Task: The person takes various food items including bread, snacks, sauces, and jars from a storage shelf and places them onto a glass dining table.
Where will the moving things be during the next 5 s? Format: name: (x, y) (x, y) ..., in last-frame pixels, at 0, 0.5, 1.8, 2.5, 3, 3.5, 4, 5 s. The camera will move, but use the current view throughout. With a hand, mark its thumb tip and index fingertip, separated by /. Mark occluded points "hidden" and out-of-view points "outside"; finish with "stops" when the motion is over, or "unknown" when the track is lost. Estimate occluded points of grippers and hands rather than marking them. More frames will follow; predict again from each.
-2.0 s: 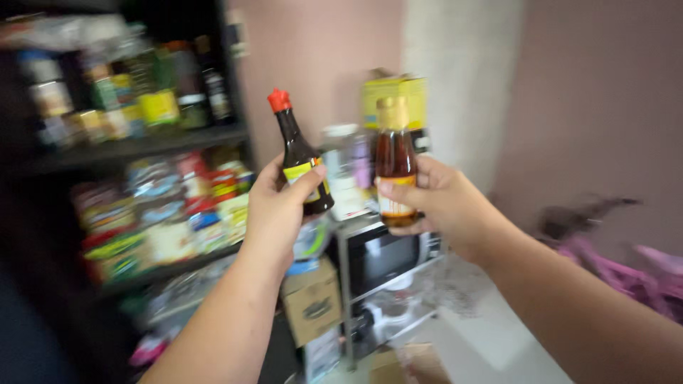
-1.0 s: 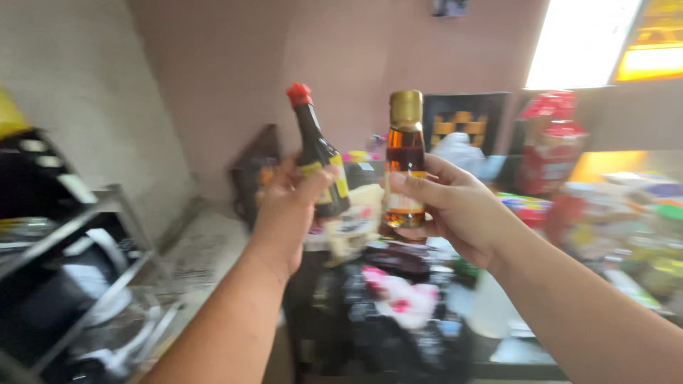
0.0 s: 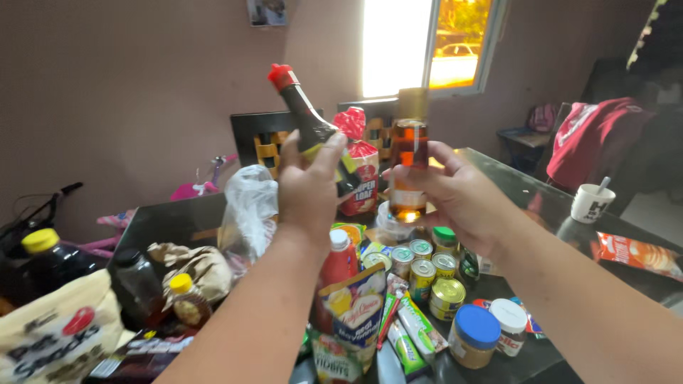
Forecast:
dark sauce bottle with red cap: (320, 141) (400, 140) (400, 218) (405, 223) (436, 200) hidden hidden hidden
amber oil bottle with gold cap: (410, 158) (458, 141) (413, 215) (417, 218) (438, 199) hidden hidden hidden
left hand: (338, 143)/(323, 134) (412, 139)/(391, 133) (413, 235)/(393, 221) (415, 237)/(389, 222) (407, 162)/(394, 146) (334, 194)/(305, 162) unknown
right hand: (405, 174)/(401, 156) (453, 157)/(445, 138) (423, 225)/(411, 215) (428, 225)/(412, 212) (422, 161)/(408, 148) (364, 188)/(339, 160) unknown

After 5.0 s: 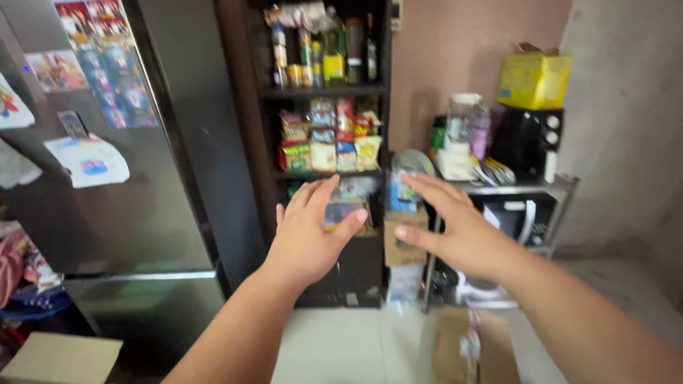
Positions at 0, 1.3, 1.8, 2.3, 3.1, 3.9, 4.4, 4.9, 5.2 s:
paper cups in plastic wrapping: (297, 16) (297, 16) (319, 21) (322, 22) (316, 35) (290, 37) (284, 39) (273, 38) (271, 38)
large cooking oil bottle with green cap: (333, 51) (333, 51) (333, 51) (333, 51) (333, 51) (333, 51) (346, 43) stops
left hand: (361, 213)/(331, 175) (334, 75)/(319, 55) (320, 71)/(305, 54) (315, 65)/(302, 54) (311, 59)/(281, 37) (309, 47)/(289, 35) stops
right hand: (400, 231)/(406, 174) (351, 59)/(349, 55) (303, 10)/(300, 21) (319, 10)/(316, 13) (325, 28)/(324, 31) (344, 30)/(353, 22) (342, 28)/(346, 26) (347, 22)/(352, 23) (348, 11)/(354, 16)

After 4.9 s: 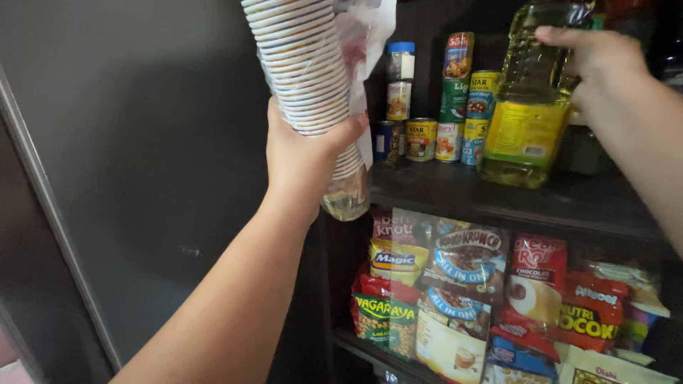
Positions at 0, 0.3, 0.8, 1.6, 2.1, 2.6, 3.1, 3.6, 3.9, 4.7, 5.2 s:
paper cups in plastic wrapping: (320, 91) (309, 91) (280, 100) hidden hidden hidden hidden hidden hidden hidden hidden
left hand: (360, 118)/(312, 85) (349, 114)/(297, 80) (300, 123)/(258, 73) unknown
right hand: (544, 37)/(560, 38) outside/(576, 6) outside unknown

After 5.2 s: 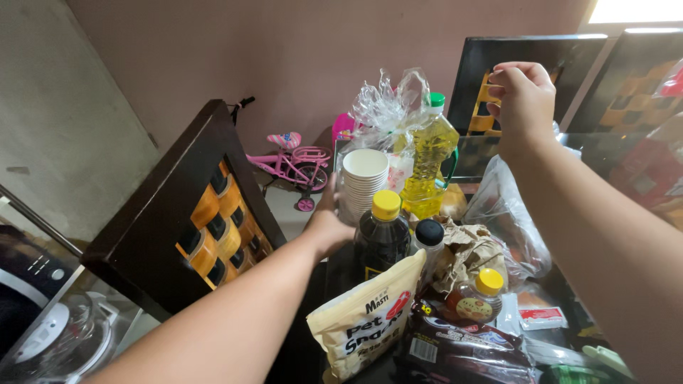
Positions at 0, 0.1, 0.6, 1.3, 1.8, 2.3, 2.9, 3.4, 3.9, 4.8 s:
paper cups in plastic wrapping: (371, 179) (341, 177) (341, 177) (341, 177) hidden hidden hidden hidden hidden hidden
left hand: (368, 230)/(335, 171) (350, 237)/(323, 182) (260, 176)/(254, 144) unknown
right hand: (500, 74)/(503, 71) (495, 69)/(497, 64) (414, 12)/(403, 4) unknown

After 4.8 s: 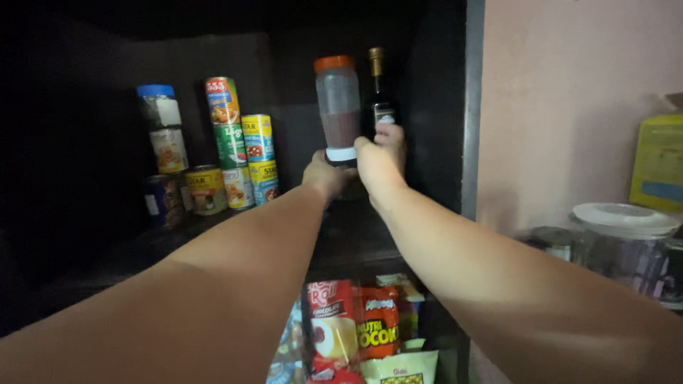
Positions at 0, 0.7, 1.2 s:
tall plastic jar with orange lid: (338, 102) (306, 100) (281, 79)
small jar of green contents with white lid: (345, 173) (327, 183) (303, 173)
left hand: (358, 173)/(327, 155) (338, 185)/(310, 156) (324, 173)/(306, 157)
right hand: (359, 144)/(378, 125) (295, 116)/(333, 83) (285, 95)/(325, 59)

